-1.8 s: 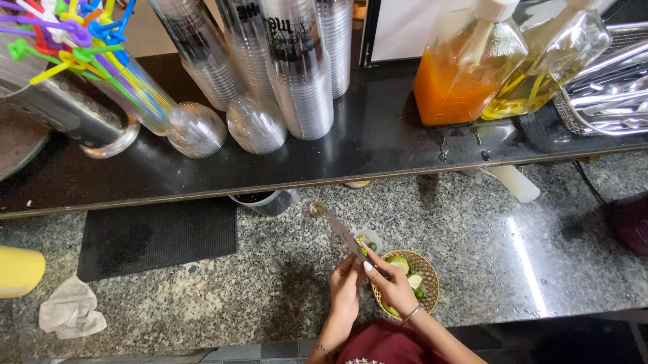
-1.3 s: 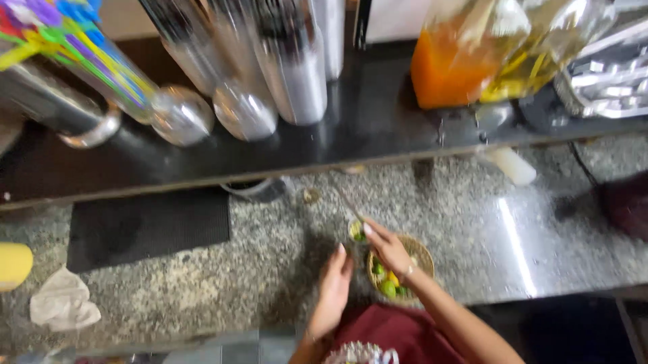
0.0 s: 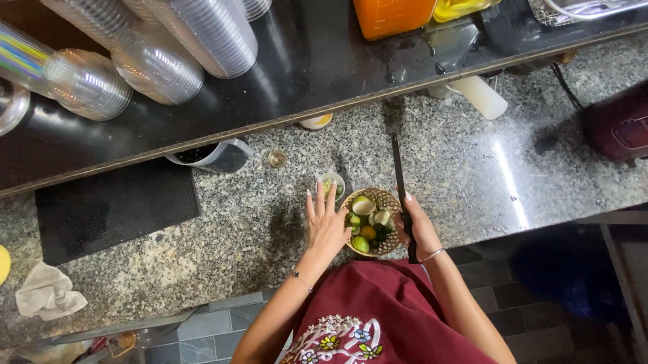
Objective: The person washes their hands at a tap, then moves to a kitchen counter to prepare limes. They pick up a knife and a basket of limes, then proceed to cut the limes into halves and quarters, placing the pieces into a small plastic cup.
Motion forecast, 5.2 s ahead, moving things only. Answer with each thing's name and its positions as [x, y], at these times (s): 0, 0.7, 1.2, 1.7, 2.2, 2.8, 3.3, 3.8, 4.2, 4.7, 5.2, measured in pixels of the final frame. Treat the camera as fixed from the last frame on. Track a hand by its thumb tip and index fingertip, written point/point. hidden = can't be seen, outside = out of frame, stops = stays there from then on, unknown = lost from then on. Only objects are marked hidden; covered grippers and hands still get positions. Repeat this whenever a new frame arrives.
kitchen knife with black handle: [402, 197] [405, 199] [345, 208] [326, 218] [318, 212] [319, 205] [315, 197] [330, 193] [337, 186] [430, 192] [392, 225]
small green lime: hidden [349, 226] [335, 211] [328, 210] [323, 205] [326, 204] [323, 202] [326, 206] [338, 217] hidden hidden
small green lime: hidden hidden hidden hidden hidden hidden hidden hidden hidden [360, 222] [356, 207]
left hand: [350, 231]/[345, 215] [353, 237]/[347, 222] [339, 220]/[333, 206] [323, 218]/[322, 204] [318, 214]/[317, 202] [315, 212]/[315, 201] [317, 213]/[313, 201] [321, 215]/[314, 202] [336, 224]/[332, 211] [365, 232]/[351, 219] [350, 213]/[355, 206]
right hand: [409, 195]/[397, 199] [411, 197]/[398, 191] [364, 225]/[354, 203] [341, 233]/[334, 203] [331, 230]/[328, 198] [332, 224]/[329, 199] [326, 214]/[320, 196] [334, 195]/[327, 197] [345, 185]/[346, 209] [436, 189]/[417, 179] [394, 209]/[386, 204]

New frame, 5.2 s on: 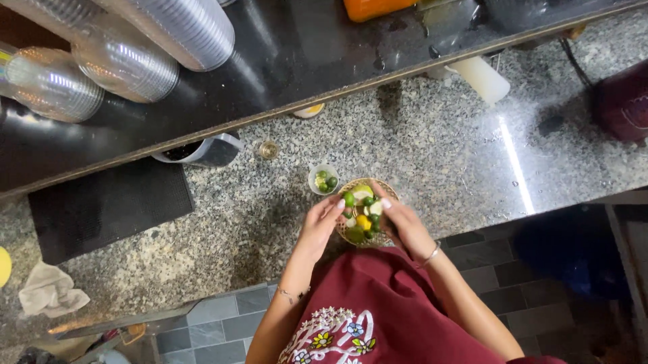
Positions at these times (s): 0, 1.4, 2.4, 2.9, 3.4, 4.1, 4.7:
kitchen knife with black handle: [386, 217] [337, 230] [344, 222] [437, 181] [525, 4] outside [416, 155]
small green lime: [349, 199] [338, 210] [340, 203] [315, 190] [314, 193] [310, 204] [313, 191]
left hand: [343, 205]/[349, 197] [334, 221]/[331, 203] [335, 216]/[335, 200] [308, 197]/[316, 184] [307, 200]/[316, 188] [304, 211]/[311, 201] [314, 200]/[310, 186]
right hand: [388, 201]/[380, 195] [356, 248]/[348, 210] [362, 241]/[354, 206] [436, 167]/[436, 127] [511, 40]/[494, 8] outside [407, 167]/[417, 131]

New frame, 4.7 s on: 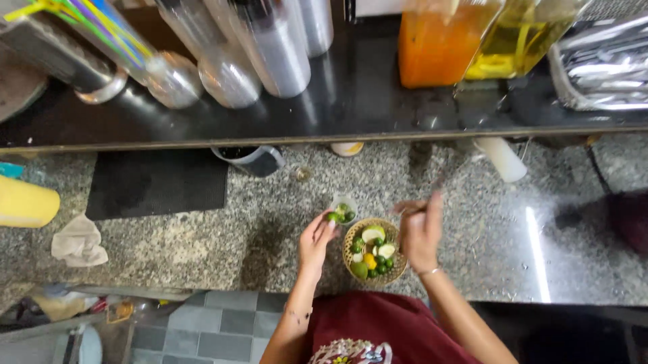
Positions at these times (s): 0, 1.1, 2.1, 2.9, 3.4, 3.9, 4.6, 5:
kitchen knife with black handle: [429, 202] [332, 222] [328, 223] [333, 214] [349, 230] [387, 214] [419, 238] [400, 240]
small green lime: [332, 217] [338, 218] [333, 221] [336, 217] [313, 217] [348, 234] hidden hidden
left hand: [331, 225]/[331, 213] [327, 229]/[329, 219] [323, 227]/[327, 219] [331, 227]/[328, 216] [320, 225]/[310, 211] [345, 239]/[344, 224] [376, 248]/[379, 239] [365, 238]/[370, 243]
right hand: [420, 210]/[435, 183] [345, 241]/[347, 210] [341, 241]/[341, 213] [343, 231]/[339, 212] [345, 217]/[345, 204] [391, 210]/[386, 199] [423, 235]/[418, 221] [404, 240]/[398, 225]

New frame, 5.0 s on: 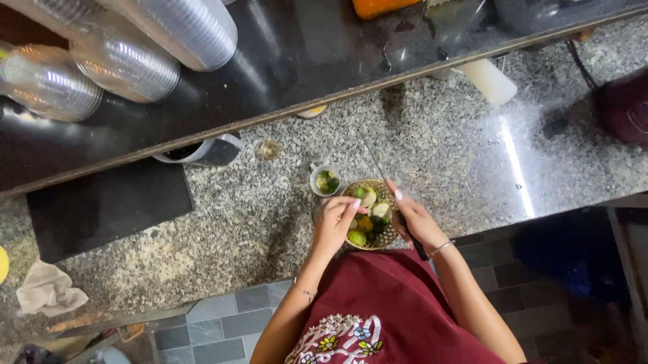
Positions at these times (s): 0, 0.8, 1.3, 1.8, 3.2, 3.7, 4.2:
kitchen knife with black handle: [393, 197] [402, 220] [403, 226] [330, 206] [324, 199] [317, 191] [345, 195]
small green lime: hidden hidden [342, 199] [332, 197] [334, 200] [328, 197] [328, 209]
left hand: [356, 205]/[362, 208] [347, 210]/[340, 195] [342, 209]/[338, 195] [328, 206]/[326, 188] [324, 209]/[323, 198] [326, 207]/[319, 195] [327, 213]/[316, 201]
right hand: [397, 197]/[386, 180] [400, 200]/[390, 184] [397, 205]/[387, 188] [350, 224]/[342, 189] [347, 218]/[337, 186] [336, 206]/[324, 185] [337, 174]/[339, 199]

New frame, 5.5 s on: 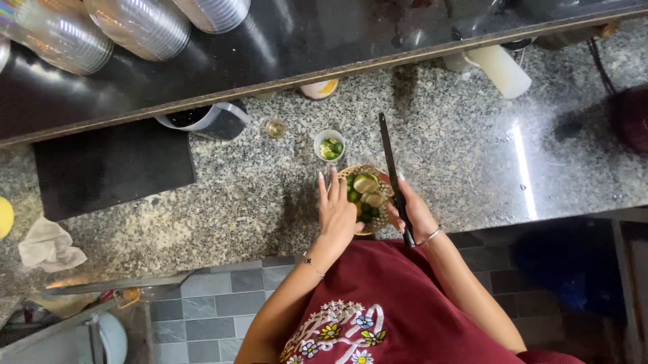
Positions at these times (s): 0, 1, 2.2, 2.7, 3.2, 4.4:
kitchen knife with black handle: [394, 180] [324, 176] [322, 171] [319, 166] [319, 168] [313, 167]
small green lime: hidden [330, 171] [326, 169] [327, 168] [329, 170] [317, 171]
left hand: [359, 228]/[345, 217] [327, 179]/[329, 165] [316, 179]/[317, 166] [319, 180]/[318, 168] [321, 181]/[319, 170] [316, 184]/[310, 174]
right hand: [402, 178]/[378, 177] [344, 197]/[338, 163] [336, 189]/[331, 158] [336, 185]/[329, 158] [336, 187]/[328, 161] [325, 179]/[316, 164]

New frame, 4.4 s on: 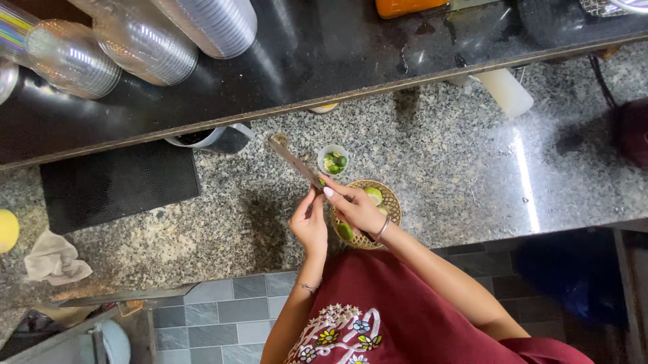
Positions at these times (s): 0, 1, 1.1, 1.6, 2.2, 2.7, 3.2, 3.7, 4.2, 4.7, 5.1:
kitchen knife with black handle: [317, 182] [377, 157] [391, 160] [364, 202] [339, 208] [336, 210] [332, 204] [325, 205] [321, 202] [318, 186] [344, 178]
small green lime: hidden hidden hidden [349, 197] [338, 197] [336, 201] [335, 198] [332, 198] [328, 197] [322, 189] [337, 195]
left hand: [320, 197]/[313, 187] [372, 233]/[366, 216] [371, 229]/[365, 216] [347, 202]/[349, 192] [336, 205]/[331, 187] [333, 204]/[330, 190] [330, 204]/[329, 194] [325, 202]/[305, 186] [322, 205]/[305, 191] [320, 199]/[306, 202] [336, 202]/[319, 198]
right hand: [329, 194]/[320, 178] [381, 149]/[363, 143] [394, 153]/[375, 145] [382, 212]/[363, 192] [364, 227]/[352, 192] [363, 229]/[350, 195] [355, 222]/[349, 185] [347, 225]/[343, 186] [342, 222]/[336, 187] [332, 199]/[323, 182] [336, 165]/[332, 152]

